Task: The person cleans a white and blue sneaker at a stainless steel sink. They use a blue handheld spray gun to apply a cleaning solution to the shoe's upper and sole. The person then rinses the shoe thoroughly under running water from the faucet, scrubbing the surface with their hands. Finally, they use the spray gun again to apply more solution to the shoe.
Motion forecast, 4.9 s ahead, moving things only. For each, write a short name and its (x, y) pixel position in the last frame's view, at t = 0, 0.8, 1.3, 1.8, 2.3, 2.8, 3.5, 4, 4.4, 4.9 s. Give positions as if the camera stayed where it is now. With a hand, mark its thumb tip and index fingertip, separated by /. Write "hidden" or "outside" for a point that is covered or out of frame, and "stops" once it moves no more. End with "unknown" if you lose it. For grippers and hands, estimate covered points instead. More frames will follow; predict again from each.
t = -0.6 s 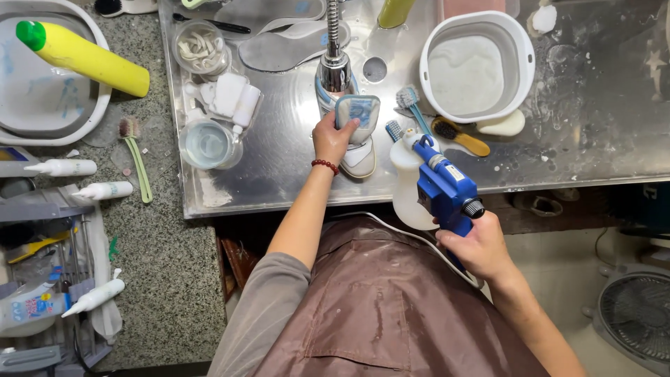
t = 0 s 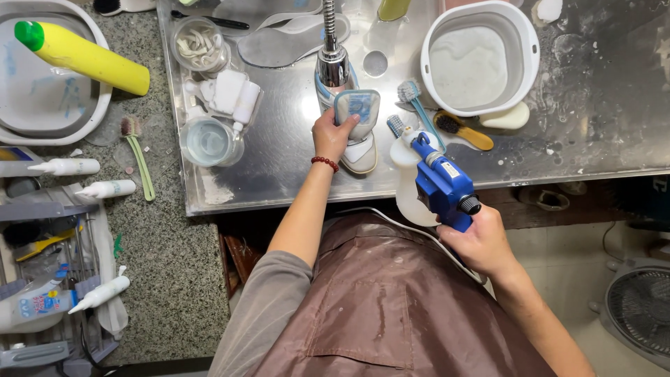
blue spray gun with white bottle: (441, 185) (435, 185) (432, 187) (427, 187) (426, 187) (447, 179) (431, 185) stops

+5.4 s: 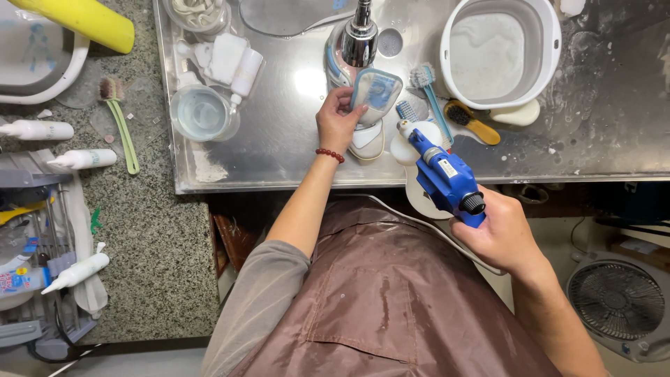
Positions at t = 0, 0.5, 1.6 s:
left hand: (366, 108)/(354, 92) (367, 106)/(355, 91) (343, 80)/(351, 86)

